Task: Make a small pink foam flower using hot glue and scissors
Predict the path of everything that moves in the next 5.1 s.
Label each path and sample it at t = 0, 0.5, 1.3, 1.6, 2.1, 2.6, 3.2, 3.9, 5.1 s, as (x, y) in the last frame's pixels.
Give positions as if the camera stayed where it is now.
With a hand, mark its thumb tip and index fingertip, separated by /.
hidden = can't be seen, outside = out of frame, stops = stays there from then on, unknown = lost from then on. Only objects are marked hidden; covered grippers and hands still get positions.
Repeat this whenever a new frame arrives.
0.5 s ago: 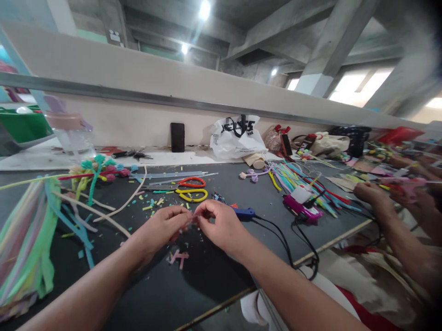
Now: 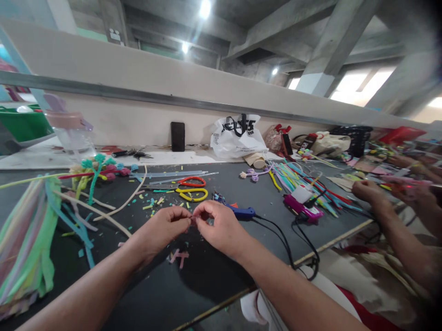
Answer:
pink foam flower with stem: (193, 219) (189, 208) (191, 201) (175, 190) (166, 190) (173, 196) (182, 199) stops
blue hot glue gun: (238, 212) (238, 212) (238, 212) (238, 212) (238, 212) (238, 212) (227, 209) (237, 189) (214, 213)
left hand: (192, 221)/(193, 228) (195, 207)/(193, 222) (190, 205)/(200, 206) (175, 192)/(186, 195) (165, 195)/(171, 197) (171, 208)/(181, 204) (179, 211)/(186, 208) (182, 210)/(185, 208) (185, 212)/(184, 215)
right hand: (200, 219)/(195, 219) (205, 215)/(198, 203) (208, 221)/(197, 218) (202, 230)/(192, 230) (194, 237)/(186, 239) (185, 251)/(183, 255) (246, 223)/(225, 204) (231, 197)/(228, 194) (205, 222)/(219, 223)

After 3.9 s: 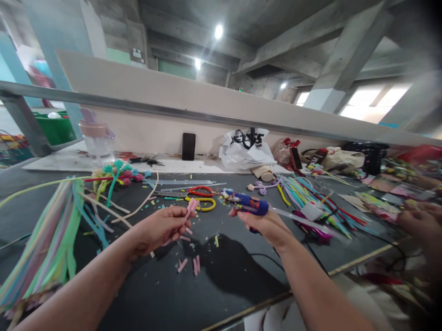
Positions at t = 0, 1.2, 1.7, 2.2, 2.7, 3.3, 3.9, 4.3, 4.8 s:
blue hot glue gun: (247, 203) (225, 225) (225, 225) (228, 224) (228, 224) (234, 226) (255, 233) stops
right hand: (240, 211)/(237, 208) (215, 233)/(228, 236) (215, 234)/(227, 236) (214, 232)/(224, 234) (216, 231)/(228, 234) (243, 240)/(235, 223) unknown

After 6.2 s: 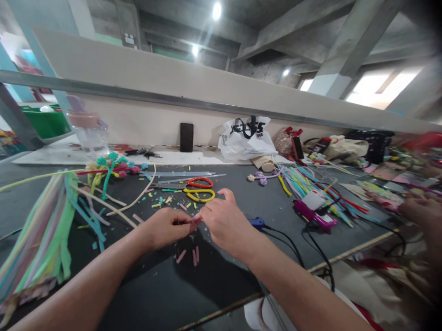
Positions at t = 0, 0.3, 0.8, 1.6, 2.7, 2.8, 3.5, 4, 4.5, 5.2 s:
pink foam flower with stem: (196, 219) (195, 218) (195, 211) (197, 214) (199, 210) (200, 210) (217, 199) (214, 203) (216, 205) (213, 210)
left hand: (194, 226)/(183, 239) (195, 223)/(182, 236) (196, 216)/(184, 231) (200, 218)/(196, 225) (202, 214)/(197, 217) (202, 213)/(196, 216) (213, 202)/(212, 208) (215, 209)/(207, 202) (218, 207)/(211, 205) (217, 211)/(210, 212)
right hand: (212, 220)/(206, 224) (210, 218)/(204, 223) (199, 217)/(193, 207) (201, 221)/(197, 216) (203, 220)/(199, 206) (204, 222)/(199, 206) (220, 211)/(217, 195) (215, 206)/(216, 201) (216, 205)/(217, 202) (213, 210)/(217, 207)

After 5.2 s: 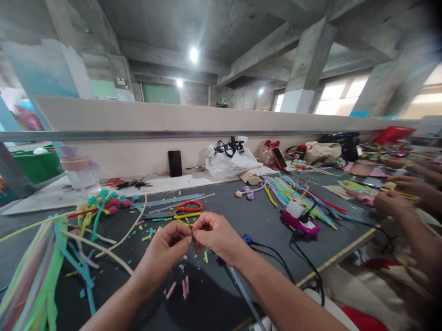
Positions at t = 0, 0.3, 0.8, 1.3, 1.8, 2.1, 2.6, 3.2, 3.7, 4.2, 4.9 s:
pink foam flower with stem: (193, 235) (189, 225) (191, 227) (191, 230) (194, 231) (194, 234) (196, 236) (196, 245) (192, 228) (193, 233) (179, 235)
left hand: (195, 237)/(190, 238) (187, 226)/(186, 230) (192, 229)/(190, 234) (192, 231)/(190, 237) (190, 231)/(195, 236) (193, 233)/(195, 242) (193, 237)/(199, 240) (197, 244)/(202, 251) (193, 236)/(196, 229) (194, 234)/(196, 240) (175, 238)/(184, 242)
right hand: (193, 235)/(196, 232) (199, 216)/(196, 212) (192, 226)/(191, 222) (190, 227)/(192, 229) (195, 228)/(196, 229) (193, 227)/(192, 225) (196, 231)/(190, 228) (194, 238)/(195, 239) (197, 225)/(193, 220) (193, 232)/(191, 228) (194, 232)/(191, 226)

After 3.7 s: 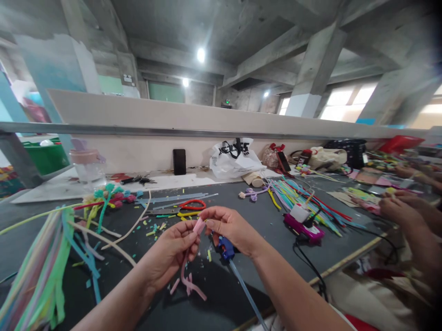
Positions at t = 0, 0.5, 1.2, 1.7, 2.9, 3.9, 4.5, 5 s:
pink foam flower with stem: (199, 226) (200, 230) (189, 232) (178, 210) (160, 200) (151, 201) (144, 200) (165, 206)
left hand: (200, 234)/(202, 227) (202, 231)/(204, 237) (185, 235)/(193, 239) (175, 213)/(184, 208) (157, 203)/(163, 201) (152, 201)/(156, 201) (145, 201)/(149, 201) (164, 209)/(167, 211)
right hand: (205, 223)/(200, 218) (202, 230)/(199, 226) (203, 229)/(199, 223) (202, 224)/(200, 222) (194, 247)/(186, 247) (192, 242)/(189, 247) (167, 255)/(168, 254) (188, 220)/(185, 218)

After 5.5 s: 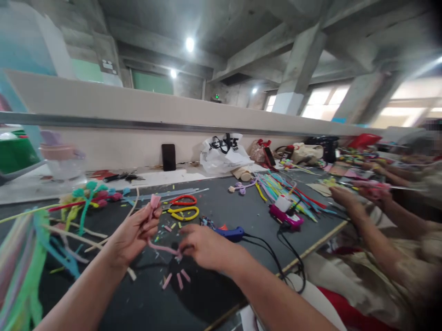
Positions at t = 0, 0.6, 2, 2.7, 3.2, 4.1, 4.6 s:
pink foam flower with stem: (155, 202) (155, 201) (172, 205) (172, 205) (171, 206) (167, 204) (174, 209)
blue hot glue gun: (228, 234) (217, 235) (204, 225) (206, 224) (211, 215) (209, 224) (209, 224)
left hand: (156, 207)/(159, 207) (154, 206)/(157, 207) (169, 210)/(173, 215) (170, 211)/(173, 215) (170, 210)/(174, 214) (165, 209)/(169, 213) (171, 213)/(175, 221)
right hand: (187, 245)/(180, 249) (235, 244)/(217, 229) (191, 237)/(200, 234) (190, 234)/(197, 232) (198, 227)/(204, 221) (210, 239)/(205, 237) (182, 264)/(182, 264)

